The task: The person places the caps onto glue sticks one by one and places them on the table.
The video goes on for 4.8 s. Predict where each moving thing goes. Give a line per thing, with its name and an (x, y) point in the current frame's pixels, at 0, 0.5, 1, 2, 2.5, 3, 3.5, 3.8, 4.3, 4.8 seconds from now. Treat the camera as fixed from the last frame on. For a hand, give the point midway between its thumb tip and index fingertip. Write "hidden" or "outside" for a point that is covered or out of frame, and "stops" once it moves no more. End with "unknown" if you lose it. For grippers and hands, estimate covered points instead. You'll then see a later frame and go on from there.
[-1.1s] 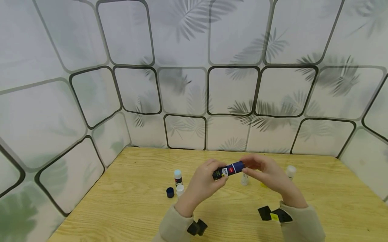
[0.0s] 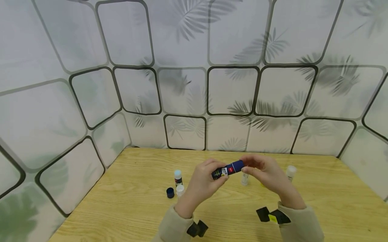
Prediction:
dark blue glue stick: (224, 172) (225, 174) (230, 177) (227, 174) (225, 172) (223, 167) (225, 166) (225, 168) (223, 171) (221, 171)
dark blue cap: (238, 165) (239, 165) (236, 167) (232, 165) (228, 162) (225, 159) (227, 158) (227, 162) (224, 163) (222, 164)
right hand: (241, 164) (240, 164) (236, 166) (251, 170) (250, 173) (244, 175) (245, 176) (244, 177) stops

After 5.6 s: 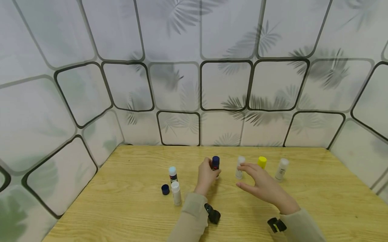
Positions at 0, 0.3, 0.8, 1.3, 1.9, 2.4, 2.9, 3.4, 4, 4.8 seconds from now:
left hand: (217, 167) (216, 168) (216, 171) (217, 170) (218, 162) (225, 161) (210, 176) (187, 181) (178, 192) (176, 194)

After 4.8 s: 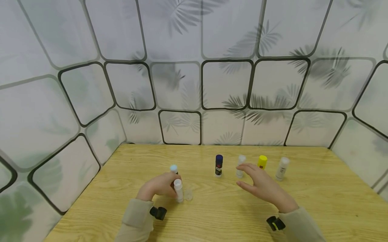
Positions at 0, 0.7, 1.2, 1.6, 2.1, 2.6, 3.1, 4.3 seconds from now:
white glue stick: (179, 191) (182, 178) (183, 170) (184, 164) stops
left hand: (177, 192) (182, 181) (186, 173) (185, 167) stops

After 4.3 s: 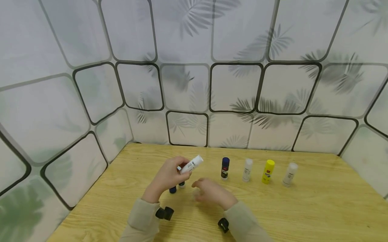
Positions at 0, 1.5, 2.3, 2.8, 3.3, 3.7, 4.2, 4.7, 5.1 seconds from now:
white glue stick: (192, 165) (195, 166) (195, 167) (195, 170) (197, 174) (198, 173) stops
translucent cap: (197, 195) (210, 181) (215, 173) (214, 170) (214, 171) (213, 168) (213, 167) stops
left hand: (192, 168) (195, 170) (196, 171) (195, 175) (197, 178) (198, 178) (199, 178) (200, 175) (200, 175)
right hand: (193, 193) (207, 181) (211, 174) (213, 171) (212, 173) (213, 170) (212, 167) stops

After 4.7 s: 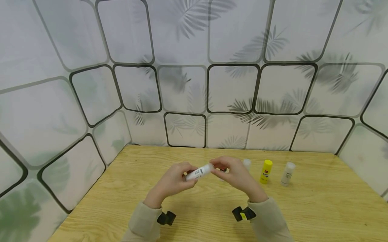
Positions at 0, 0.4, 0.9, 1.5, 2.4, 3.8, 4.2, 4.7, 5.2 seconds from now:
white glue stick: (198, 173) (198, 172) (199, 173) (200, 173) (197, 169) (214, 157) (209, 160) (205, 165) (204, 169)
translucent cap: (209, 167) (209, 167) (210, 167) (210, 167) (206, 161) (216, 149) (211, 152) (206, 158) (204, 162)
left hand: (198, 176) (199, 176) (200, 175) (201, 176) (198, 171) (216, 158) (211, 161) (207, 168) (205, 171)
right hand: (209, 167) (209, 166) (211, 166) (212, 167) (226, 169) (232, 175) stops

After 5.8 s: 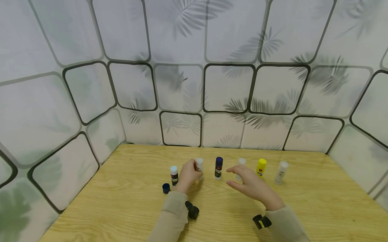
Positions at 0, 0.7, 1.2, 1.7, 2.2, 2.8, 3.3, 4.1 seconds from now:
left hand: (200, 170) (201, 163) (213, 161) (214, 181) (212, 181) (206, 177) (187, 165) (177, 175)

